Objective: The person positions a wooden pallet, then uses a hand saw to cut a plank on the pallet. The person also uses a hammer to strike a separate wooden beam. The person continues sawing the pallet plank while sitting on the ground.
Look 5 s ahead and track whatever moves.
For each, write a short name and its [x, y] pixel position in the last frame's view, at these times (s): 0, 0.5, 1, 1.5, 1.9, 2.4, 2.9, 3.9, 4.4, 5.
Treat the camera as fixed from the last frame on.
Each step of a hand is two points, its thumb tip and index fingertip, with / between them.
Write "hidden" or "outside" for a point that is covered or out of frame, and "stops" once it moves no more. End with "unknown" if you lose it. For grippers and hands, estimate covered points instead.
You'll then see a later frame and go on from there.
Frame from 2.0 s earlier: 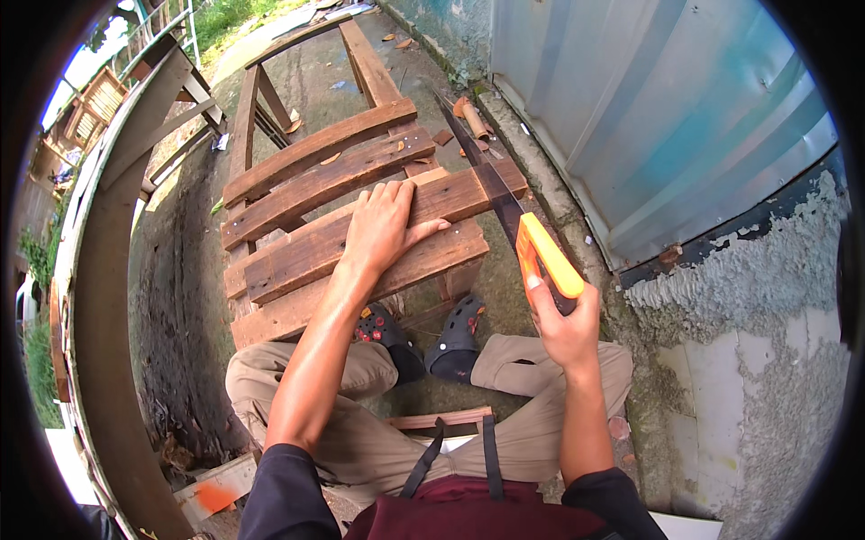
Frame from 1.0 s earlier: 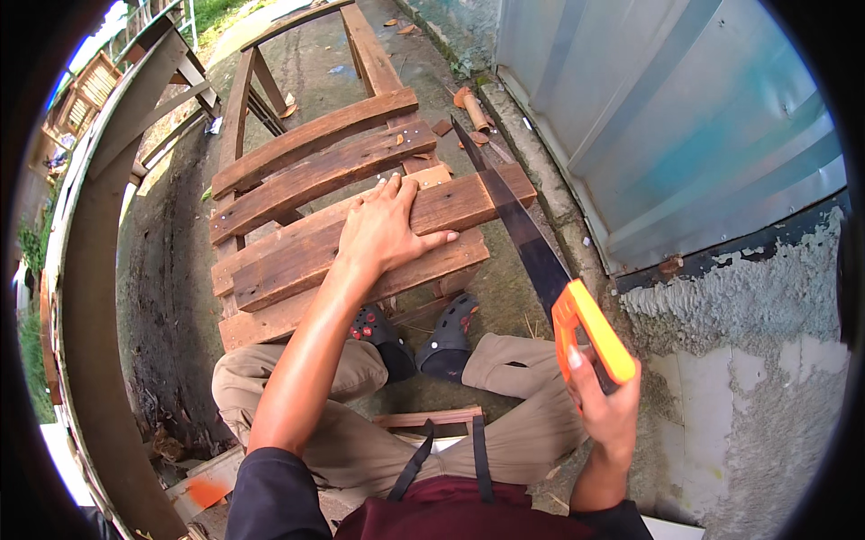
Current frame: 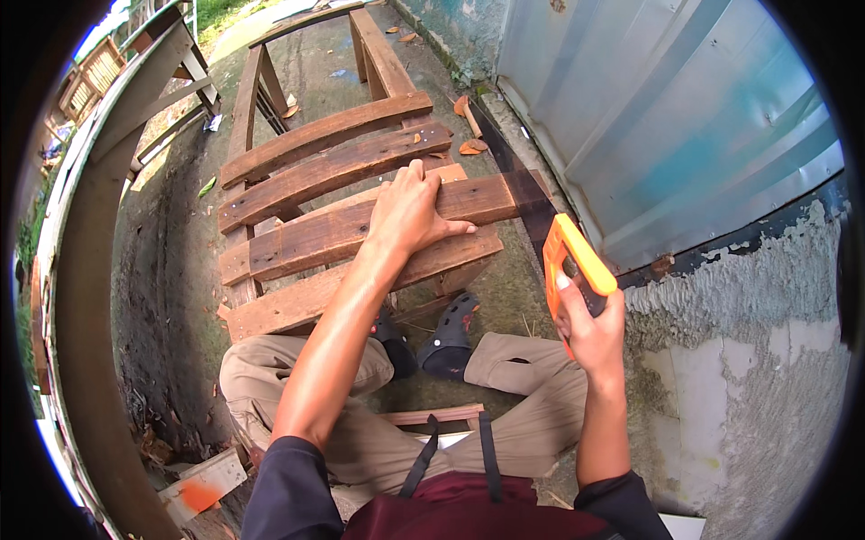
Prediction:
hand saw with orange handle: [546, 227] [544, 209] [550, 187] [555, 180] [551, 175] [572, 204] [638, 246] [548, 198] [542, 172] [563, 223]
loose dark wooden plank: [400, 223] [390, 234] [394, 225] [392, 224] [414, 231] [396, 225] [396, 218] [423, 232] [406, 248] hidden
left hand: [470, 235]/[431, 189] [475, 221]/[422, 192] [485, 214]/[427, 184] [469, 222]/[423, 166] [476, 236]/[430, 176] [469, 223]/[426, 174] [466, 220]/[425, 171] [466, 248]/[422, 180] [478, 249]/[416, 189] unknown
right hand: [560, 277]/[559, 301] [560, 238]/[572, 266] [560, 171]/[582, 196] [539, 157]/[558, 195] [581, 168]/[567, 195] [608, 238]/[589, 252] [637, 310]/[627, 314] [578, 253]/[578, 258] [582, 210]/[601, 227] [603, 267]/[612, 288]

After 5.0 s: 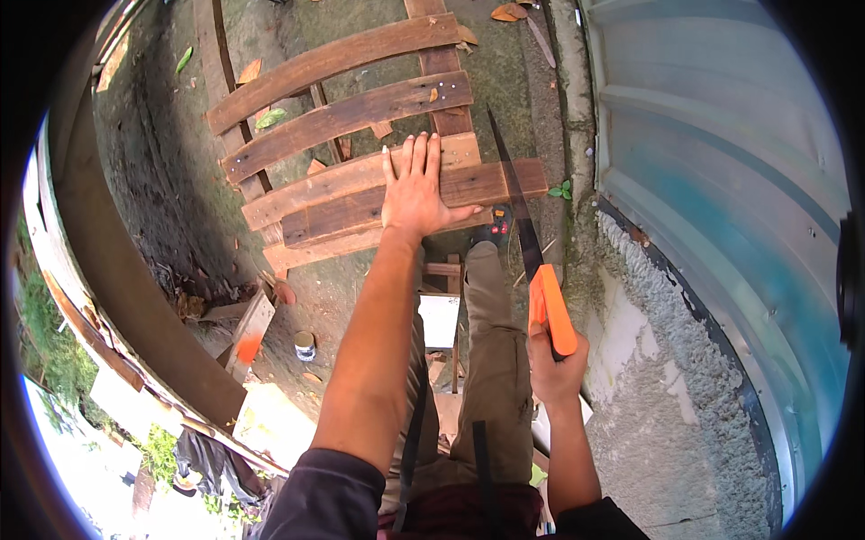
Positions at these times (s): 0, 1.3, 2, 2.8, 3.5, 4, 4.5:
hand saw with orange handle: [535, 263] [521, 214] [530, 282] [516, 174] [534, 268] [535, 297] [538, 289]
right hand: [532, 327]/[530, 339] [518, 276]/[522, 296] [531, 363]/[528, 366] [515, 247]/[514, 254] [537, 350]/[535, 359] [537, 373]/[535, 376] [541, 366]/[537, 372]

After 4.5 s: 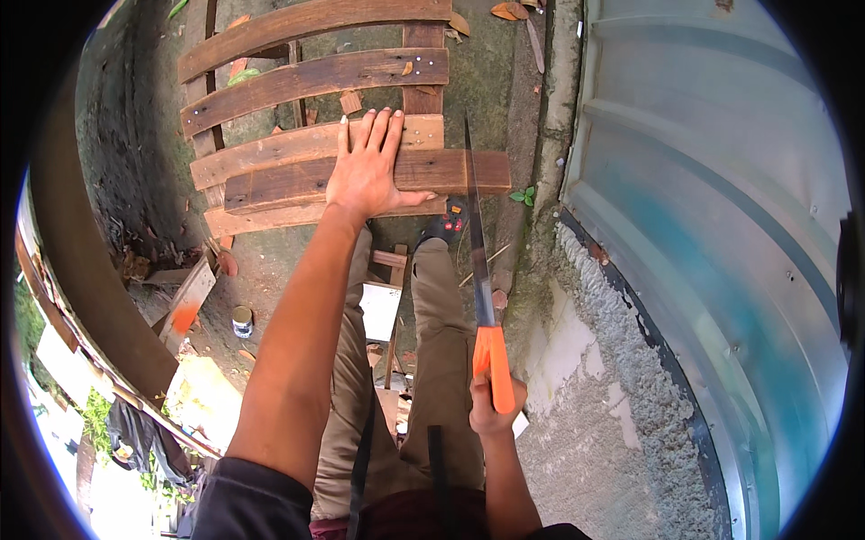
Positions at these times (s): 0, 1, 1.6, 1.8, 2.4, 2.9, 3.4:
hand saw with orange handle: [484, 290] [485, 258] [477, 183] [482, 291] [489, 226] [489, 260] [473, 246]
right hand: [478, 373]/[473, 379] [477, 345]/[472, 348] [464, 273]/[462, 280] [472, 369]/[466, 373] [485, 295]/[483, 313] [480, 339]/[473, 350] [458, 327]/[468, 305]

